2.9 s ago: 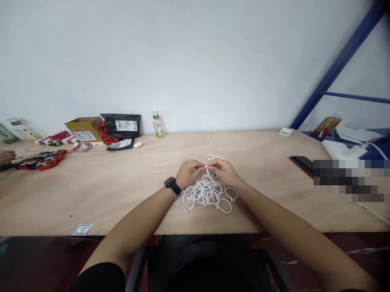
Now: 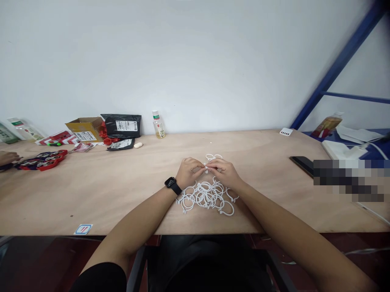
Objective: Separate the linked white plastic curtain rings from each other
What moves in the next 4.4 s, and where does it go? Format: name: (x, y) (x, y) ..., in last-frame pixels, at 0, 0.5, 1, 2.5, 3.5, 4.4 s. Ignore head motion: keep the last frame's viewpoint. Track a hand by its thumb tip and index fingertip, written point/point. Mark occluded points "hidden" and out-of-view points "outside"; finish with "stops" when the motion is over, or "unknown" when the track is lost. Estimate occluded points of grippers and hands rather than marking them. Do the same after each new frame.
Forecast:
white plastic curtain ring: (207, 169) (206, 171) (210, 160) stops
right hand: (208, 167)/(204, 167) (208, 168)/(205, 168) (214, 161)/(209, 161) (205, 171)/(205, 174) (208, 167)/(209, 173) (208, 166)/(206, 167)

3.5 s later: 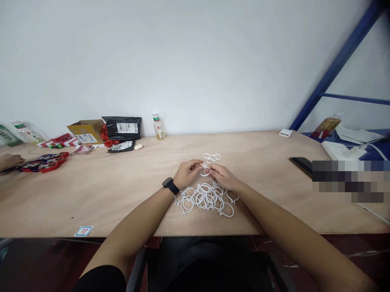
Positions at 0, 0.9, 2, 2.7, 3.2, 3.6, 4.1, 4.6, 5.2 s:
white plastic curtain ring: (205, 171) (206, 171) (212, 157) hidden hidden hidden hidden hidden hidden
left hand: (203, 167)/(205, 163) (206, 168)/(206, 169) (207, 178)/(207, 178) (206, 176)/(207, 172) (208, 174)/(209, 168) (208, 174)/(206, 170) (206, 171)/(208, 169) (205, 170)/(206, 170) (205, 171)/(206, 174)
right hand: (208, 169)/(209, 175) (207, 168)/(206, 168) (218, 160)/(212, 157) (212, 167)/(211, 168) (210, 171)/(208, 173) (211, 166)/(208, 165) (208, 168)/(206, 168) (207, 170)/(204, 168) (207, 170)/(206, 170)

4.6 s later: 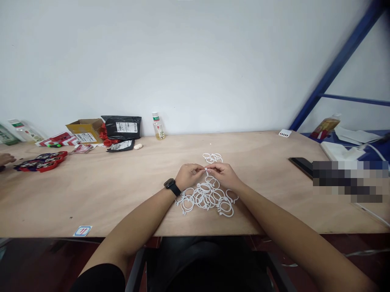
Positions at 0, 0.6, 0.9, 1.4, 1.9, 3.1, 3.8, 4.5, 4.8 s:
white plastic curtain ring: (207, 172) (208, 174) (214, 165) (226, 159) stops
white plastic curtain ring: hidden hidden hidden (209, 179) (207, 171) (207, 171) (213, 159) hidden hidden
white plastic curtain ring: hidden hidden hidden hidden (210, 179) (210, 179) (210, 179) (208, 170) (207, 169)
right hand: (207, 170)/(204, 168) (207, 169)/(206, 170) (212, 163)/(209, 163) (212, 181)/(209, 181) (210, 171)/(208, 172) (208, 170)/(206, 170) (217, 160)/(213, 159) (211, 172)/(209, 173) (208, 170)/(206, 169)

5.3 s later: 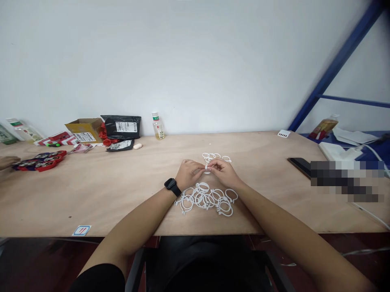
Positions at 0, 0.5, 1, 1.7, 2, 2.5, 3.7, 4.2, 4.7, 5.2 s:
white plastic curtain ring: (207, 169) (206, 169) (205, 168) (206, 173) (206, 172) (217, 159) hidden hidden hidden hidden
left hand: (205, 170)/(207, 169) (206, 170)/(206, 169) (206, 171)/(204, 170) (206, 170)/(205, 171) (205, 169)/(205, 171) (201, 178)/(203, 179) (204, 171)/(205, 170) (205, 171)/(207, 167) (205, 171)/(205, 167) (204, 169)/(205, 163)
right hand: (208, 167)/(208, 167) (207, 169)/(205, 169) (207, 170)/(204, 170) (207, 168)/(205, 169) (207, 167)/(206, 169) (216, 160)/(212, 155) (205, 174)/(203, 173) (207, 170)/(206, 171) (207, 171)/(206, 172) (206, 169)/(205, 169)

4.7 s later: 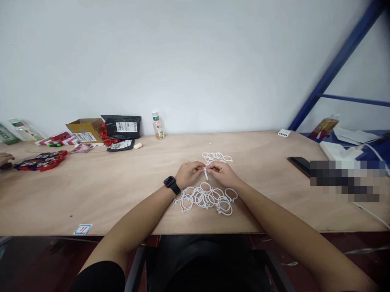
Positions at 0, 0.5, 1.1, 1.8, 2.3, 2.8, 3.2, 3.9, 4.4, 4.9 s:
pile of white curtain rings: (205, 198) (205, 198) (205, 198) (205, 198) (205, 198) (205, 198) (205, 198) (208, 199) (202, 193) (198, 188)
white plastic curtain ring: hidden hidden (199, 178) (207, 168) (206, 170) (205, 174) (205, 172) (220, 165) stops
left hand: (204, 170)/(205, 166) (204, 168)/(205, 163) (196, 174)/(196, 176) (202, 166)/(205, 161) (205, 168)/(205, 169) (206, 171)/(206, 172) (206, 169)/(205, 170) (223, 206)/(228, 189) (220, 207)/(224, 197) (211, 190)/(208, 183)
right hand: (207, 170)/(206, 172) (206, 168)/(205, 168) (208, 169)/(204, 167) (208, 166)/(206, 171) (208, 167)/(204, 164) (207, 169)/(206, 172) (206, 169)/(204, 168) (218, 157)/(216, 156) (217, 159)/(215, 158) (215, 177)/(204, 175)

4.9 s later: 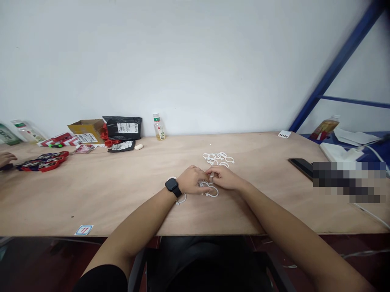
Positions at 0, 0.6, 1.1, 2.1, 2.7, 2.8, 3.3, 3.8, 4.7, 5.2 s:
white plastic curtain ring: hidden (211, 180) (210, 172) (210, 173) (207, 169) (208, 168) (207, 173) (208, 174) (219, 163) hidden
left hand: (212, 191)/(209, 184) (206, 175)/(207, 174) (206, 175)/(208, 171) (208, 172)/(213, 171) (204, 168)/(205, 167) (205, 169)/(206, 167) (206, 170)/(207, 170) (207, 171)/(207, 171) (193, 173)/(195, 175) (202, 169)/(204, 170)
right hand: (215, 179)/(204, 176) (214, 185)/(205, 183) (213, 173)/(214, 169) (210, 170)/(211, 168) (208, 168)/(206, 165) (209, 168)/(206, 165) (207, 169)/(208, 169) (208, 170)/(209, 170) (218, 161)/(216, 160) (206, 170)/(204, 168)

